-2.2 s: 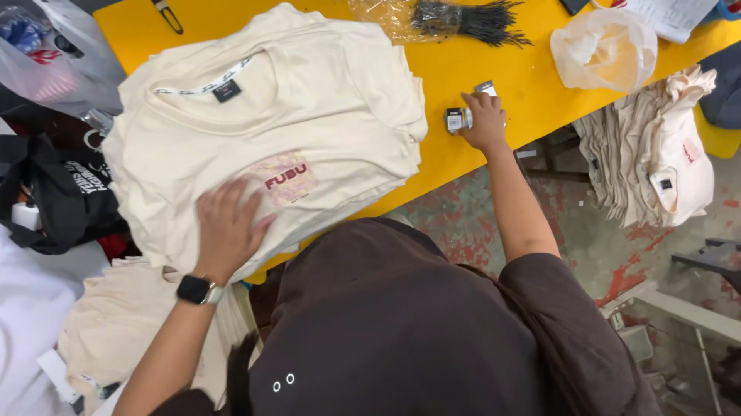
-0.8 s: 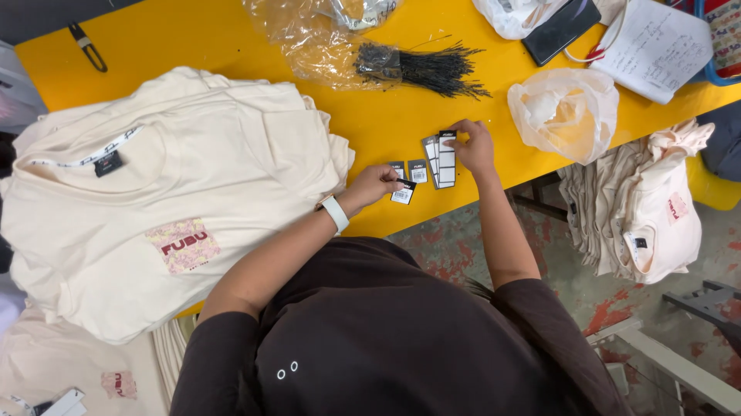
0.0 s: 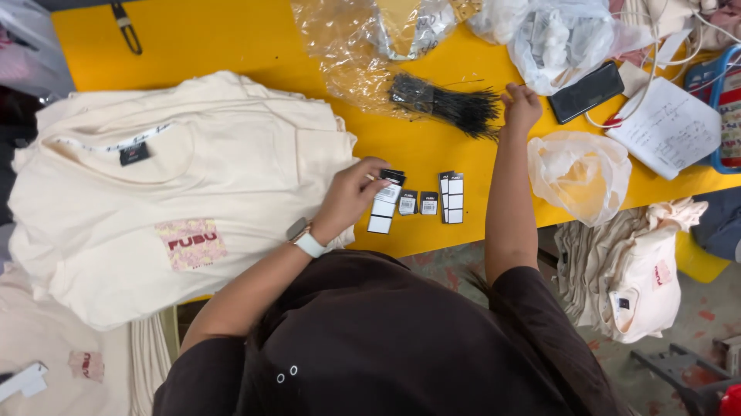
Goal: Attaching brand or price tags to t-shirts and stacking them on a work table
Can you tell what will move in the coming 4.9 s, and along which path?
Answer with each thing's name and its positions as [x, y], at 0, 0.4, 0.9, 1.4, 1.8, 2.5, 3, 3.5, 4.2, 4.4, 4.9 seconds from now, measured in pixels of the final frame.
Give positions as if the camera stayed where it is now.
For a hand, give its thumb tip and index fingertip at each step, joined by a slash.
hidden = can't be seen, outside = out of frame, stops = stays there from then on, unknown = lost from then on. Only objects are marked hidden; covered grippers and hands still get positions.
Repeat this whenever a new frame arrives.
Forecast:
small barcode tag: [389, 188] [331, 212] [307, 206] [289, 216] [248, 218] [185, 235] hidden hidden [178, 212] [178, 214] [188, 208]
long black and white tag: [384, 205] [325, 232] [306, 226] [284, 236] [244, 241] [181, 257] [138, 247] [100, 239] [181, 232] [180, 233] [189, 226]
thin black tag string: [496, 96] [486, 82] [545, 51] hidden hidden [146, 260] [120, 240] [145, 226] [151, 176] [148, 176] [140, 171]
left hand: [386, 180]/[388, 162] [323, 215]/[325, 204] [297, 211]/[296, 201] [269, 227]/[271, 217] [221, 232]/[218, 222] [137, 258]/[129, 245] [110, 256]/[114, 249] [117, 258]/[127, 262] [113, 164]/[123, 166] [118, 164]/[123, 166] [122, 164]/[126, 166]
right hand: [512, 83]/[516, 87] [518, 61]/[521, 67] [552, 48]/[551, 44] [609, 41]/[619, 32] [593, 68]/[606, 51] [152, 252]/[152, 256] [146, 229]/[147, 214] [180, 195]/[178, 195] [163, 154]/[156, 140] [154, 157]/[144, 143] [158, 154]/[141, 143]

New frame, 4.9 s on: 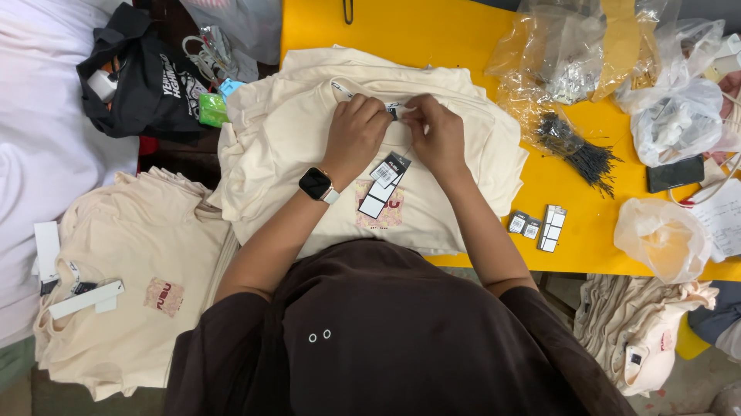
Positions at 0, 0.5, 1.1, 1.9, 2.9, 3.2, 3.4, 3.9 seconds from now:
cream FUBU t-shirt: [373, 173] [373, 173] [373, 173] [373, 173] [373, 173] [361, 158] [360, 157] [353, 156]
small barcode tag: [386, 172] [399, 173] [386, 161] [382, 149] [388, 145] [387, 152] stops
long black and white tag: [381, 188] [386, 187] [378, 179] [374, 171] stops
thin black tag string: [399, 129] [403, 133] [389, 125] [375, 116] [382, 127] [376, 140] stops
left hand: [389, 119]/[389, 121] [388, 126]/[389, 125] [396, 151]/[397, 145] [375, 123]/[373, 116] [364, 131]/[366, 127] [325, 193]/[326, 177] [297, 228]/[291, 223] [254, 211]/[242, 201]
right hand: [407, 119]/[408, 106] [403, 123]/[413, 113] [370, 107]/[371, 102] [389, 113]/[379, 119] [393, 143]/[409, 110] [488, 235]/[494, 235] [475, 231]/[479, 236] [465, 231]/[465, 228]

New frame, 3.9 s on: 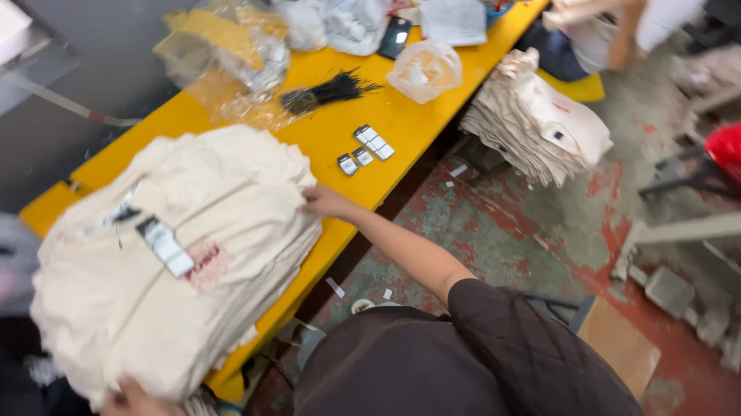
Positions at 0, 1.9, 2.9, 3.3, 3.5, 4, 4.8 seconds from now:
cream FUBU t-shirt: [174, 260] outside outside outside outside outside outside
left hand: [121, 373]/[109, 378] outside outside outside outside outside [125, 371]/[111, 368]
right hand: [297, 209]/[301, 207] outside outside outside outside outside [357, 205]/[356, 194]

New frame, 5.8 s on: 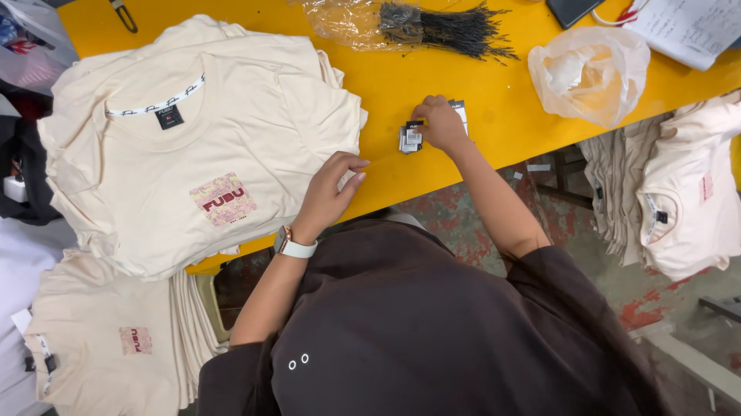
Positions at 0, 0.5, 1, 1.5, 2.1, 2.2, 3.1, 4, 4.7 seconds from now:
small barcode tag: [413, 133] [394, 138] [434, 110] [382, 87] [337, 73] [331, 73] [297, 120] [186, 155] hidden
long black and white tag: [457, 117] [456, 127] [426, 128] [377, 116] [339, 105] [334, 106] [314, 133] [224, 164] hidden
thin black tag string: hidden hidden hidden hidden hidden hidden [287, 99] [157, 150] [176, 156]
left hand: [364, 172]/[370, 164] [392, 138]/[391, 137] [433, 106]/[432, 106] [373, 83]/[371, 58] [331, 66]/[324, 41] [326, 66]/[318, 40] [283, 124]/[270, 104] [169, 160]/[155, 145] [158, 170]/[166, 166]
right hand: [417, 129]/[415, 120] [458, 114]/[467, 89] [452, 83]/[454, 85] outside outside outside [292, 105]/[300, 105] [161, 152]/[159, 153] [189, 153]/[183, 149]

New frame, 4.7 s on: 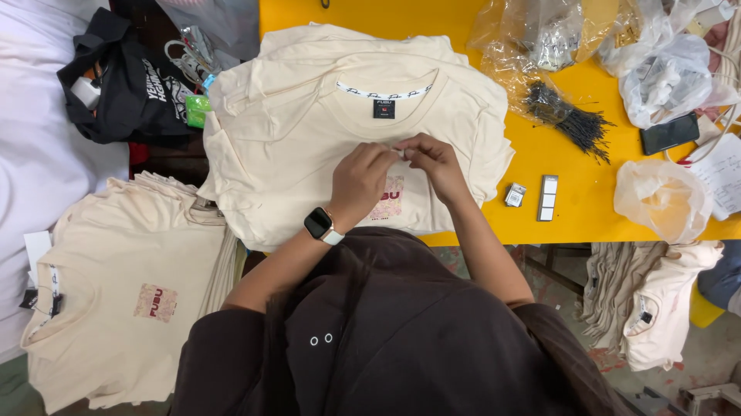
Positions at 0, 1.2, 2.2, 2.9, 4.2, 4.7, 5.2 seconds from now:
small barcode tag: hidden [395, 166] [394, 151] [372, 142] [371, 153] [393, 123] [406, 120]
long black and white tag: hidden [381, 178] [391, 155] [368, 162] [367, 163] [386, 141] [396, 139]
thin black tag string: [401, 151] [401, 129] [381, 118] [371, 122] hidden [397, 109] [412, 96]
black thread snips: [325, 3] [325, 3] [325, 3] hidden outside [367, 20] [365, 85]
left hand: [387, 158]/[398, 159] [384, 113]/[384, 116] [398, 176]/[405, 177] [362, 124]/[365, 120] outside [351, 20]/[358, 4] [369, 88]/[369, 79]
right hand: [404, 151]/[397, 145] [397, 117]/[393, 99] [370, 117]/[375, 101] [378, 113]/[369, 116] [360, 117]/[357, 112] [385, 95]/[391, 84] [390, 87]/[389, 84]

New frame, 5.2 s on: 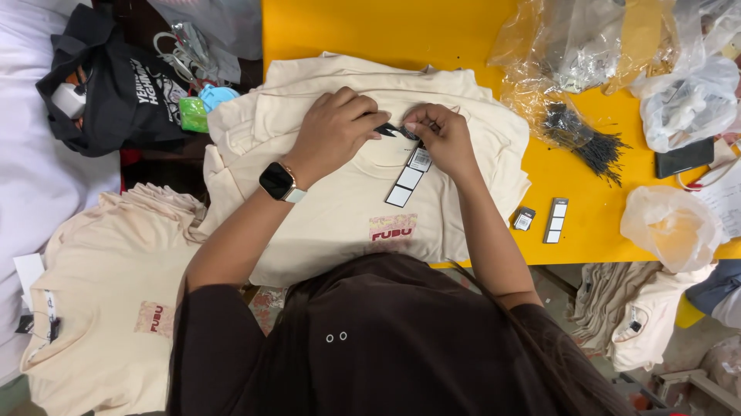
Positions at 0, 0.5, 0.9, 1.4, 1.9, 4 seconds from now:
thin black tag string: [426, 127] [428, 125] [429, 127] [429, 125] [415, 155] [424, 116]
black thread snips: [380, 127] [389, 121] [389, 118] [393, 117] [366, 128] [323, 64]
left hand: [384, 132]/[384, 120] [387, 124]/[387, 116] [386, 119]/[387, 113] [383, 119]/[386, 113] [369, 134]/[366, 117] unknown
right hand: [405, 123]/[404, 119] [406, 120]/[404, 119] [408, 123]/[406, 122] [409, 123]/[407, 124] [394, 144]/[392, 138] unknown

